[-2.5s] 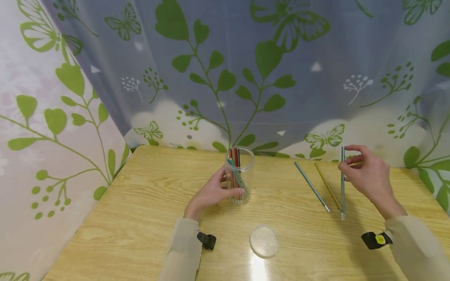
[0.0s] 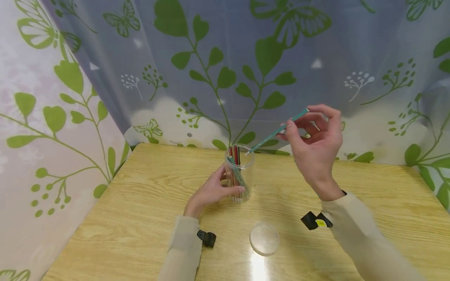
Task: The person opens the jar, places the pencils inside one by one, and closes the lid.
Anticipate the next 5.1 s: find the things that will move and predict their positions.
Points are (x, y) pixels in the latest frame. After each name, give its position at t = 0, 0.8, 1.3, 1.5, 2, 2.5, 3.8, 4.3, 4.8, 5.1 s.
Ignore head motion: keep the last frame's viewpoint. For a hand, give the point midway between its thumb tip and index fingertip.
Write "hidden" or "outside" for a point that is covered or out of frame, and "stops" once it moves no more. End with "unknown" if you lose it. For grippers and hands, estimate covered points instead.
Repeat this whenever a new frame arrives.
teal pencil: (278, 131) (246, 159) (242, 165) stops
right hand: (293, 118) (257, 140) (251, 149) (249, 150) (254, 149) (281, 153) (318, 165) (317, 167) (320, 164) (325, 155)

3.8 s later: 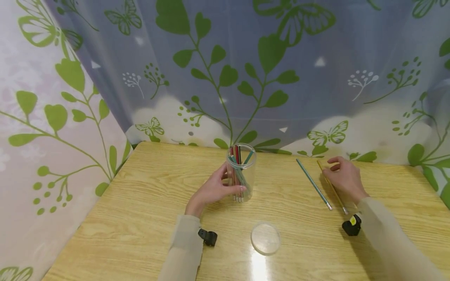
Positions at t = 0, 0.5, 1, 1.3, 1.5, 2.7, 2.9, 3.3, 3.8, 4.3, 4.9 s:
yellow pencil: (333, 187) (333, 188) (335, 187) (335, 181) (336, 176) (325, 141) (321, 137) (312, 130) (292, 124) (267, 136) (251, 158)
right hand: (320, 165) (319, 166) (322, 163) (327, 155) (332, 150) (340, 124) (338, 121) (331, 113) (306, 107) (274, 114) (252, 141)

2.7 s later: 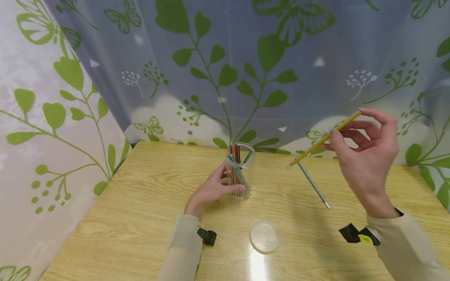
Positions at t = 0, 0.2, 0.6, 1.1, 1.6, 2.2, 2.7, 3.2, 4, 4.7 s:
yellow pencil: (324, 140) (321, 136) (312, 129) (290, 123) (265, 134) (250, 156) (247, 167) (246, 170) stops
right hand: (339, 123) (337, 120) (330, 113) (305, 106) (274, 114) (251, 140) (248, 148) (246, 152) (246, 156) (248, 157)

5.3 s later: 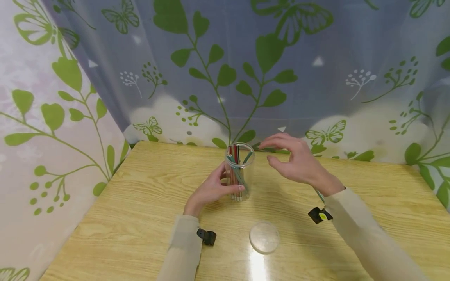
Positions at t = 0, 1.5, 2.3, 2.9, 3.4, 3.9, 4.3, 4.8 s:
teal pencil: (318, 192) (312, 184) (309, 179) (315, 179) (326, 182) (325, 177) (322, 170) (319, 161)
right hand: (263, 152) (295, 164) (295, 168) (299, 167) (305, 162) (310, 156) (312, 148) (316, 139)

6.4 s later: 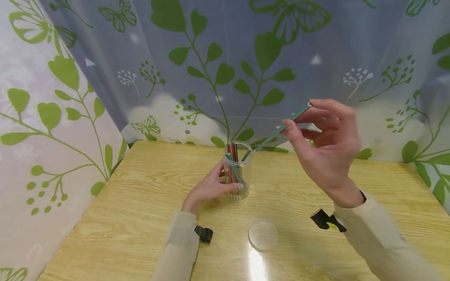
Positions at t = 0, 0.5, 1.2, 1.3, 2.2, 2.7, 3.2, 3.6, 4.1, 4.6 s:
teal pencil: (281, 129) (256, 143) (248, 158) (248, 159) (245, 171) (245, 172) (242, 174) (242, 175) hidden hidden
right hand: (294, 115) (267, 125) (249, 141) (249, 142) (242, 154) (244, 156) (242, 160) (244, 162) (258, 165) (273, 185)

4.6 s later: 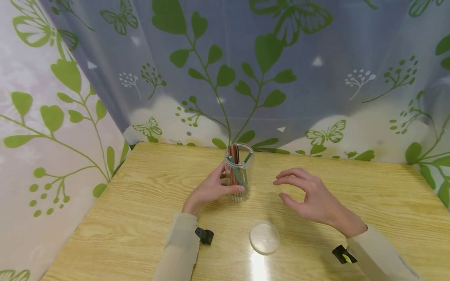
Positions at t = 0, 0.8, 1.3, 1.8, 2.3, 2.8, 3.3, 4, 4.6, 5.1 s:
clear round jar lid: (264, 238) (264, 238) (265, 239) (270, 232) (281, 209) (292, 190) (288, 173) (262, 156) (242, 152) (239, 153)
right hand: (275, 187) (266, 232) (264, 241) (269, 234) (281, 213) (290, 195) (287, 179) (263, 161) (243, 157) (240, 158)

